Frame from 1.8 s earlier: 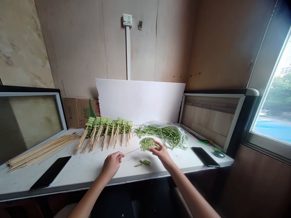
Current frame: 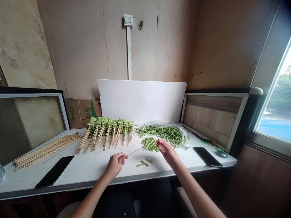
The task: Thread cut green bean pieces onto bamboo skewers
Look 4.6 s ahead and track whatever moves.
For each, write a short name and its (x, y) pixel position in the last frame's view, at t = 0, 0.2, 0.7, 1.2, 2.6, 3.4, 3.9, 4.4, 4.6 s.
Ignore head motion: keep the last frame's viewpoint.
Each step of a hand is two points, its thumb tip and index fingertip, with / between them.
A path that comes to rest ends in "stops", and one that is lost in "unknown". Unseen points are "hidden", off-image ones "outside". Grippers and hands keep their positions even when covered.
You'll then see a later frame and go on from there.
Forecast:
bamboo skewer loaded with bean pieces: (141, 148) (141, 148) (141, 149) (141, 149) (140, 149) (140, 148) (116, 126) (112, 125) (111, 126)
left hand: (124, 156)/(128, 159) (124, 157)/(127, 159) (123, 157)/(126, 159) (119, 157)/(125, 158) (117, 155)/(123, 156) (119, 154)/(122, 156) (111, 139)/(111, 140) (115, 133)/(112, 132) (115, 133)/(112, 132)
right hand: (161, 141)/(158, 140) (160, 140)/(157, 140) (160, 141)/(158, 141) (158, 142)/(157, 143) (154, 146)/(154, 146) (155, 144)/(155, 145) (161, 143)/(163, 140) (165, 145)/(169, 142) (167, 144)/(169, 141)

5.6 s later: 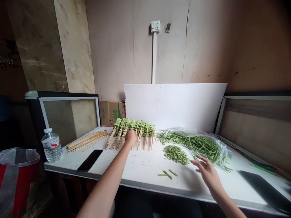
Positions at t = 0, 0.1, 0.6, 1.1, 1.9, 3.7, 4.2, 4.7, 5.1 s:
thin bamboo skewer: hidden hidden hidden hidden hidden hidden (85, 139) (101, 119) (124, 131)
left hand: (137, 136)/(136, 138) (136, 135)/(136, 138) (118, 126)/(120, 128) (83, 146)/(83, 147) (86, 150)/(84, 152) (79, 148)/(79, 150) (81, 148)/(80, 150) (91, 131)/(91, 133) (124, 131)/(124, 133)
right hand: (194, 159)/(196, 155) (195, 159)/(197, 155) (195, 158)/(197, 155) (192, 160)/(195, 156) (189, 158)/(190, 154) unknown

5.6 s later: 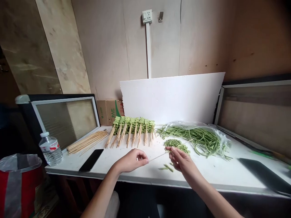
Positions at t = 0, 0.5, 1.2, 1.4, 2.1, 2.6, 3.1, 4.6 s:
thin bamboo skewer: (159, 156) (160, 155) (160, 149) (163, 149) (162, 150) (162, 150) (162, 149) (164, 157)
cut green bean piece: (172, 164) (175, 159) (179, 152) (184, 146) (181, 147) (180, 149) (178, 149) (167, 156)
left hand: (150, 161)/(149, 163) (155, 158)/(158, 162) (152, 153)/(153, 154) (151, 153)/(153, 154) (151, 154)/(153, 155) (148, 154)/(151, 155) (149, 152)/(150, 153) (151, 157)/(155, 163)
right hand: (171, 147)/(166, 148) (166, 161)/(162, 159) (179, 151)/(177, 151) (186, 146)/(183, 145) (184, 146)/(180, 145) (183, 148)/(180, 146) (182, 148)/(179, 146) (170, 157)/(167, 156)

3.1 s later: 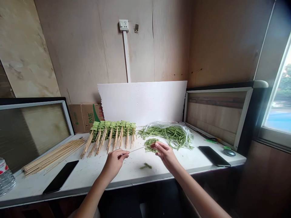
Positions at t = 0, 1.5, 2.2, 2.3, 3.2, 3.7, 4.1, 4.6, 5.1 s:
thin bamboo skewer: (140, 148) (142, 155) (140, 151) (140, 150) (143, 151) (144, 152) stops
cut green bean piece: (154, 146) (144, 154) (142, 150) (141, 149) (142, 152) (142, 153) stops
cut green bean piece: (148, 165) (148, 165) (148, 165) (148, 165) (158, 145) (157, 145) (156, 146) (156, 147) (154, 149)
left hand: (128, 154)/(130, 154) (131, 157)/(134, 162) (131, 158)/(134, 162) (129, 157)/(133, 162) (131, 158)/(133, 164) (131, 158)/(134, 164) (131, 159)/(134, 165) (130, 160)/(133, 165) (126, 161)/(131, 162)
right hand: (156, 144)/(154, 143) (146, 154)/(144, 154) (146, 161)/(145, 156) (147, 163)/(148, 161) (159, 144)/(157, 144) (159, 143)/(156, 144) (158, 143)/(156, 145) (158, 144)/(155, 147) (156, 146)/(153, 148)

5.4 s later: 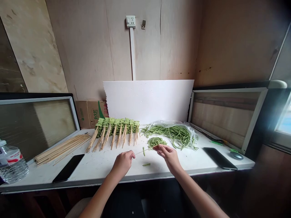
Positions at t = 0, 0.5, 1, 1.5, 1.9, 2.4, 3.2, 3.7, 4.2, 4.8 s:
thin bamboo skewer: (145, 151) (145, 149) (145, 151) (146, 153) (141, 146) (144, 147) (146, 150) (146, 150) (146, 151) (149, 153)
cut green bean piece: (144, 151) (145, 150) (145, 151) (143, 148) (142, 146) (143, 147) (145, 151) (145, 151) (145, 152) (149, 152)
cut green bean piece: (157, 147) (159, 146) (157, 147) (148, 153) (143, 145) (144, 147) (147, 150) (147, 150) (147, 151) (150, 152)
cut green bean piece: (146, 165) (146, 165) (146, 165) (146, 165) (146, 165) (160, 147) (161, 145) (160, 146) (159, 147) (152, 152)
left hand: (129, 157)/(134, 159) (134, 153)/(134, 157) (132, 154)/(135, 158) (135, 156)/(138, 159) (131, 152)/(133, 155) (133, 153)/(134, 156) (135, 155)/(136, 159) (135, 155)/(136, 159) (134, 156)/(135, 160) (137, 157)/(139, 161)
right hand: (160, 145)/(157, 146) (161, 144)/(159, 144) (158, 146)/(157, 147) (150, 152)/(149, 153) (146, 163)/(145, 162) (159, 145)/(157, 149) (162, 143)/(160, 143) (162, 144)/(160, 144) (161, 145)/(159, 145) (154, 151)/(152, 151)

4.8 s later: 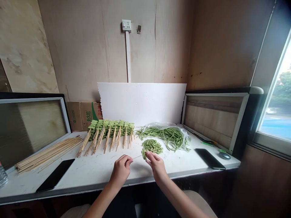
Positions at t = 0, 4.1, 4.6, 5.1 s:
thin bamboo skewer: (143, 155) (132, 152) stops
cut green bean piece: (143, 154) (130, 153) stops
cut green bean piece: (144, 154) (131, 152) stops
cut green bean piece: (146, 154) (132, 151) stops
left hand: (131, 160)/(132, 164) (121, 154)/(121, 161) unknown

